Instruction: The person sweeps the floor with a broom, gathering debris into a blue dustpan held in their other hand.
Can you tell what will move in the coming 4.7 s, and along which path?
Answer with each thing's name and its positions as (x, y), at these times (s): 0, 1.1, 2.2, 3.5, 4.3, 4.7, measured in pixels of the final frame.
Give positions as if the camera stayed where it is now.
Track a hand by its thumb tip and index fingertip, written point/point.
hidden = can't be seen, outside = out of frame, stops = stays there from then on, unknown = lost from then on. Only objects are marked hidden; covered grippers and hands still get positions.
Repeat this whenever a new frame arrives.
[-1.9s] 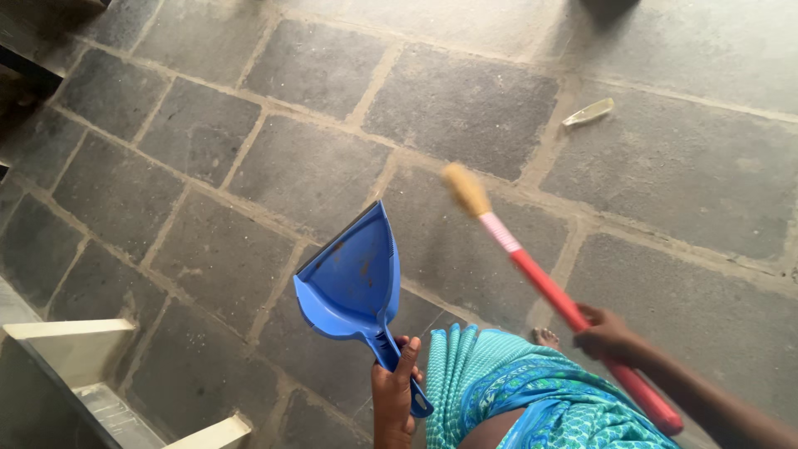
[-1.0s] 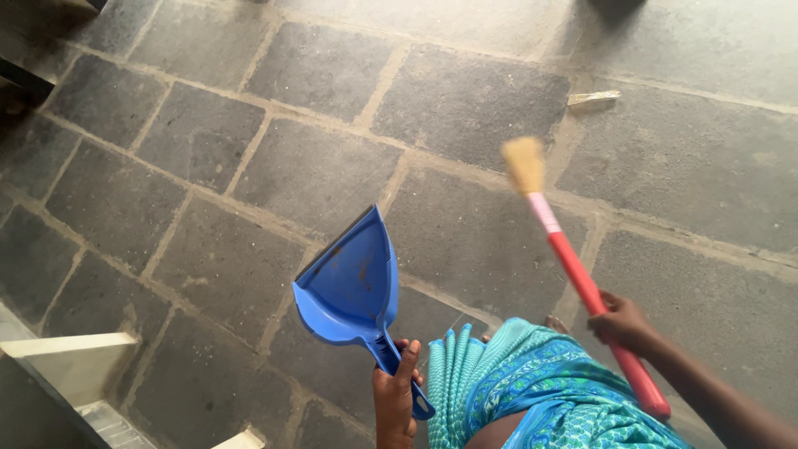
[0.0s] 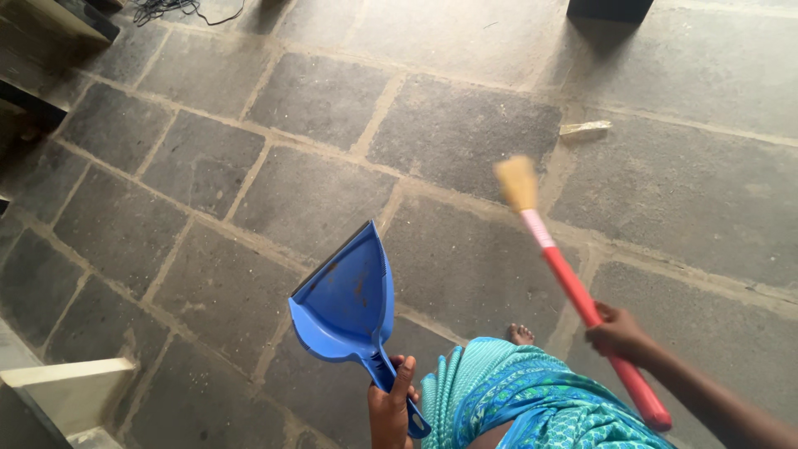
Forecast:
blue plastic dustpan: (352, 314) (374, 274) (368, 253) (400, 231) (443, 203) (435, 202)
red-handled grass broom: (564, 274) (547, 270) (521, 259) (534, 268) (617, 304) (665, 282)
left hand: (410, 363)/(403, 361) (428, 323)/(421, 327) (418, 301)/(411, 304) (446, 286)/(438, 286) (481, 270)/(471, 271) (473, 268)/(463, 269)
right hand: (587, 334)/(592, 303) (580, 339)/(582, 308) (545, 313)/(546, 288) (561, 305)/(556, 295) (635, 362)/(641, 339) (654, 331)/(660, 318)

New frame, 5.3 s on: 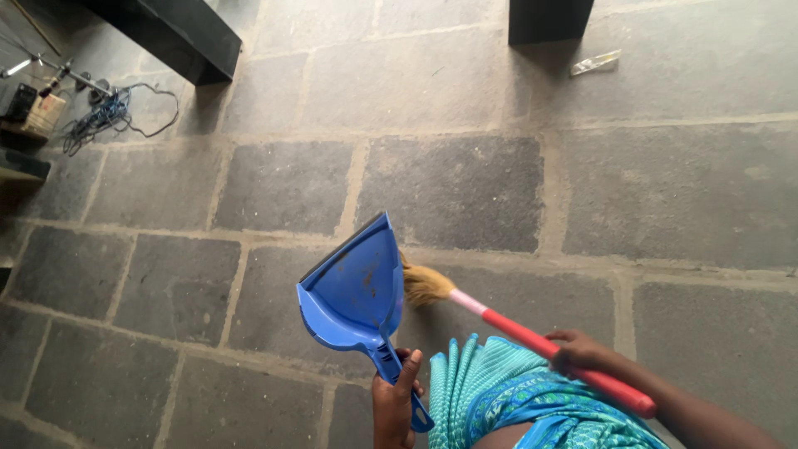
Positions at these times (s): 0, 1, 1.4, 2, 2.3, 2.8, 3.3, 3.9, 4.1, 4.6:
blue plastic dustpan: (360, 306) (354, 291) (361, 291) (370, 270) (366, 269) (358, 231) (315, 235) (294, 234) (289, 238) (298, 231)
red-handled grass broom: (509, 327) (495, 303) (593, 246) (510, 285) (579, 233) (492, 236) (545, 217) (442, 242) (485, 225) (479, 218)
left hand: (417, 356)/(410, 355) (410, 338)/(404, 339) (421, 337)/(415, 340) (429, 318)/(421, 318) (424, 316)/(418, 318) (411, 278)/(405, 279) (366, 279)/(365, 281) (340, 278)/(340, 282) (337, 280)/(337, 283) (347, 273)/(348, 277)
right hand: (554, 365)/(544, 340) (532, 332)/(520, 316) (599, 285)/(598, 281) (546, 314)/(535, 301) (593, 265)/(592, 264) (522, 273)/(519, 249) (549, 252)/(550, 250) (472, 270)/(470, 260) (507, 251)/(507, 253) (505, 269)/(507, 241)

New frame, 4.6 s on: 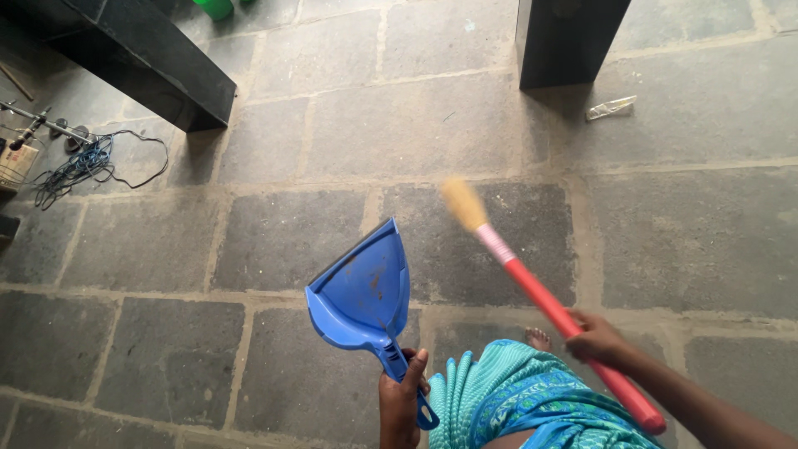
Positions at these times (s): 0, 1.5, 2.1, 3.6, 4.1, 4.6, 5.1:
blue plastic dustpan: (367, 307) (396, 254) (359, 239) (373, 253) (388, 216) (371, 206) (334, 195)
red-handled grass broom: (531, 287) (575, 262) (501, 258) (568, 236) (505, 231) (568, 212) (467, 218)
left hand: (423, 354)/(418, 358) (454, 293)/(448, 298) (409, 281)/(404, 287) (427, 290)/(420, 296) (441, 254)/(434, 262) (422, 242)/(415, 250) (381, 230)/(377, 238)
right hand: (567, 342)/(561, 311) (604, 291)/(601, 276) (535, 306)/(530, 280) (572, 268)/(574, 263) (532, 273)/(526, 249) (569, 241)/(571, 238) (489, 258)/(488, 235)

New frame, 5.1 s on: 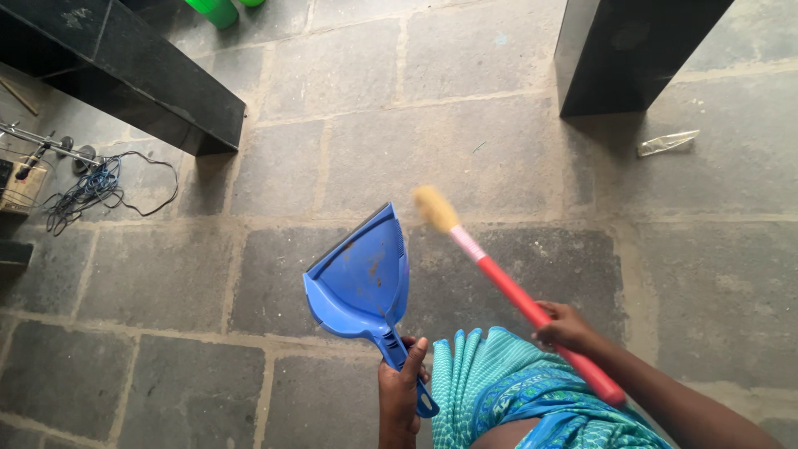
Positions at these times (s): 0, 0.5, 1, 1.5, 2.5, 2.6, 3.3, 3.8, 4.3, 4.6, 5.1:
blue plastic dustpan: (365, 293) (332, 285) (355, 298) (380, 340) (409, 314) (406, 312) (343, 274) (336, 270) (339, 255) (365, 234) (396, 208)
red-handled grass broom: (506, 284) (569, 294) (485, 289) (571, 275) (639, 300) (637, 293) (582, 313) (509, 277) (574, 283) (604, 263) (590, 292)
left hand: (423, 342)/(416, 343) (385, 331)/(381, 331) (417, 339)/(410, 341) (447, 379)/(438, 383) (474, 371)/(466, 370) (469, 369)/(462, 367) (395, 326)/(391, 327) (386, 321)/(384, 321) (386, 308)/(384, 308) (410, 293)/(404, 292) (444, 271)/(437, 273)
right hand: (535, 336)/(530, 303) (578, 337)/(583, 322) (519, 333)/(511, 303) (586, 318)/(583, 311) (653, 353)/(652, 343) (644, 350)/(644, 333) (596, 356)/(590, 342) (534, 337)/(532, 303) (583, 326)/(586, 313) (598, 319)/(605, 296) (604, 335)/(608, 315)

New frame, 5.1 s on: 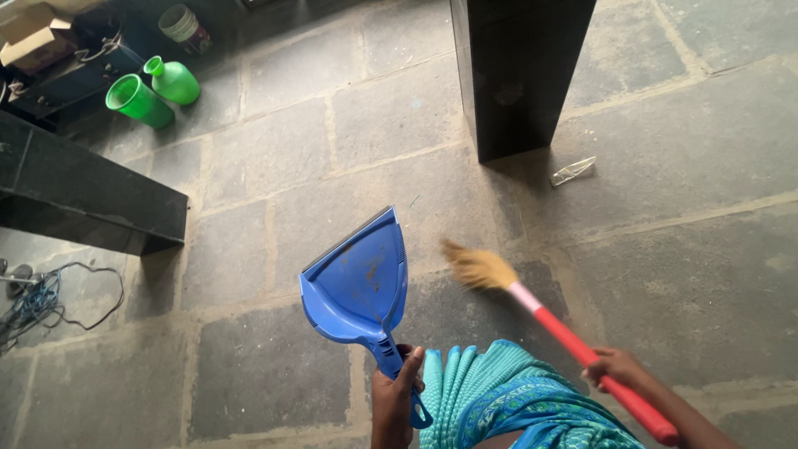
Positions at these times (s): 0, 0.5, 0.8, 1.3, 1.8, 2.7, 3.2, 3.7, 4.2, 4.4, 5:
blue plastic dustpan: (362, 298) (358, 308) (340, 296) (307, 293) (299, 297) (344, 251) (335, 274) (336, 256) (330, 274) (325, 279) (323, 275)
red-handled grass broom: (559, 331) (541, 279) (473, 307) (544, 258) (429, 273) (536, 252) (577, 238) (561, 291) (594, 238) (521, 248) (471, 274)
clear plastic wrapper: (574, 171) (574, 171) (574, 171) (574, 171) (574, 171) (574, 171) (574, 171) (574, 171) (648, 95) (661, 60) (661, 60)
left hand: (419, 351)/(414, 353) (417, 348)/(413, 351) (397, 338)/(392, 341) (361, 331)/(358, 334) (349, 334)/(346, 337) (386, 300)/(383, 302) (381, 319)/(375, 322) (381, 303)/(377, 304) (377, 316)/(372, 318) (374, 319)/(369, 321) (369, 317)/(364, 320)
right hand: (582, 371)/(580, 349) (562, 333)/(560, 303) (507, 344)/(499, 317) (539, 297)/(542, 293) (448, 307)/(450, 285) (543, 298)/(553, 274) (563, 284)/(574, 272) (570, 333)/(582, 311) (586, 288)/(598, 276) (524, 279)/(525, 272) (498, 314)/(491, 288)

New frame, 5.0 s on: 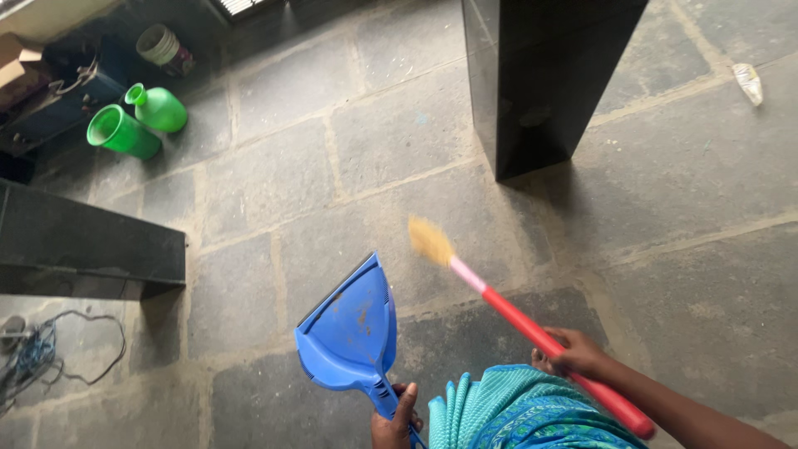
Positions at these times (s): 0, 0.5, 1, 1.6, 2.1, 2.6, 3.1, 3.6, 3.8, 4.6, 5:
blue plastic dustpan: (354, 344) (375, 332) (415, 304) (416, 291) (420, 283) (391, 286) (372, 319) (360, 327) (361, 328) (360, 330) (369, 336)
red-handled grass broom: (514, 316) (656, 315) (635, 375) (665, 343) (673, 420) outside outside outside outside (570, 401) outside
left hand: (412, 389)/(406, 390) (431, 385)/(423, 383) (461, 375)/(453, 372) (455, 365)/(448, 360) (452, 363)/(442, 356) (402, 373)/(398, 365) (369, 410)/(368, 398) (355, 417)/(355, 409) (353, 421)/(354, 406) (361, 425)/(360, 410) (378, 431)/(375, 421)
right hand: (553, 363)/(538, 328) (666, 362)/(665, 344) (665, 444)/(669, 402) (678, 427)/(695, 386) outside outside outside outside outside (546, 436)/(549, 431) outside

